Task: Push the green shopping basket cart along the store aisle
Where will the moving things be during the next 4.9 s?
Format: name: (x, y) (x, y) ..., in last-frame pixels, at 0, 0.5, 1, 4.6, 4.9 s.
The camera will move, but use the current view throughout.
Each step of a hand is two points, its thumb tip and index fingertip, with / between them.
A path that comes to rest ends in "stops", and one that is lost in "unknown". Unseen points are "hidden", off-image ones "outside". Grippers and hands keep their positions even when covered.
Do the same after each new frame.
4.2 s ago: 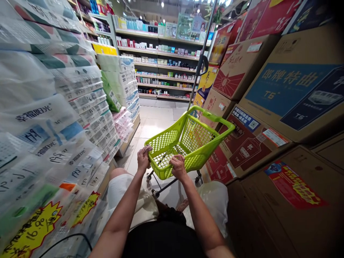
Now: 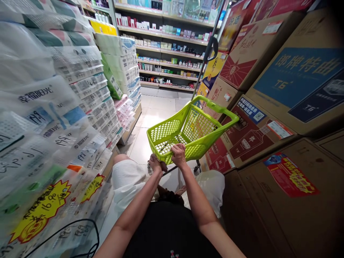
green shopping cart: (186, 135) (185, 135) (183, 136) (173, 135) (173, 136)
small pinkish-gray cloth: hidden hidden (151, 152) (158, 143) (159, 142)
right hand: (175, 154)/(171, 154) (175, 155)/(171, 154) (184, 156)/(177, 157) (190, 153)/(188, 160) (191, 153)/(188, 160)

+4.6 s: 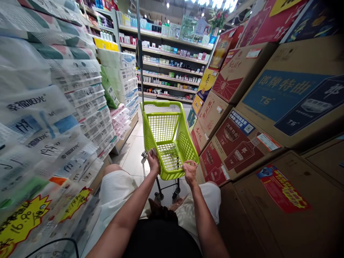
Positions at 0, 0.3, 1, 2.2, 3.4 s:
small pinkish-gray cloth: (153, 153) (153, 153) (161, 156) (163, 157) hidden
left hand: (155, 153)/(154, 154) (155, 153)/(154, 154) (161, 156)/(160, 154) (163, 158)/(163, 155) unknown

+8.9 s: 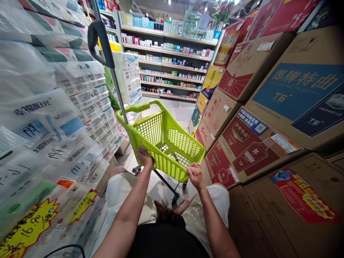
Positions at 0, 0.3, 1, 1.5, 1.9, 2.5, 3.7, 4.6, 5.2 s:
small pinkish-gray cloth: hidden (143, 144) (150, 146) (155, 148) (156, 148) (184, 164) (152, 144) (160, 147) (135, 133)
right hand: (188, 168)/(190, 177) (188, 168)/(191, 178) (188, 168)/(190, 177) (190, 168)/(192, 177) (195, 167)/(189, 173) (207, 171)/(196, 166) (195, 169)/(187, 166) (175, 160)/(173, 155) (165, 156)/(161, 154)

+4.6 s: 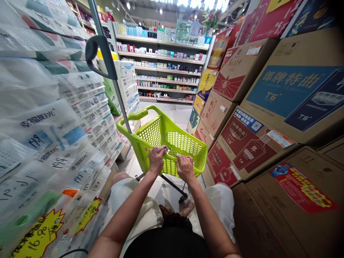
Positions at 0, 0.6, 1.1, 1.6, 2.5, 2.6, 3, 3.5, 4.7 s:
green shopping cart: (166, 145) (162, 146) (164, 146) (168, 146) (166, 152) (166, 151) (163, 151) (164, 157) (162, 158)
small pinkish-gray cloth: (162, 150) (137, 137) (141, 149) (141, 159) (133, 127) (131, 126) (124, 134) (151, 122) (156, 120)
left hand: (154, 151)/(159, 146) (138, 140)/(141, 136) (145, 150)/(140, 145) (144, 156)/(140, 153) (135, 136)/(137, 132) (133, 133)/(135, 130) (136, 129)/(135, 129) (153, 126)/(157, 124) (160, 124)/(164, 124)
right hand: (177, 161)/(174, 157) (167, 159)/(163, 157) (171, 159)/(166, 157) (178, 160)/(174, 159) (166, 173)/(157, 163) (164, 174)/(156, 164) (174, 134)/(174, 128) (177, 135)/(177, 133) (177, 136)/(176, 134)

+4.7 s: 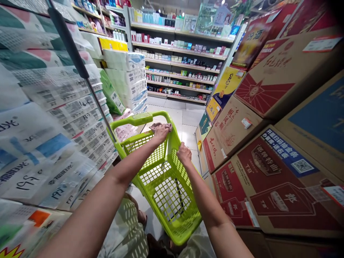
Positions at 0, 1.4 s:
small pinkish-gray cloth: (160, 128) (166, 132)
left hand: (163, 134)/(168, 133) (169, 141)/(174, 139)

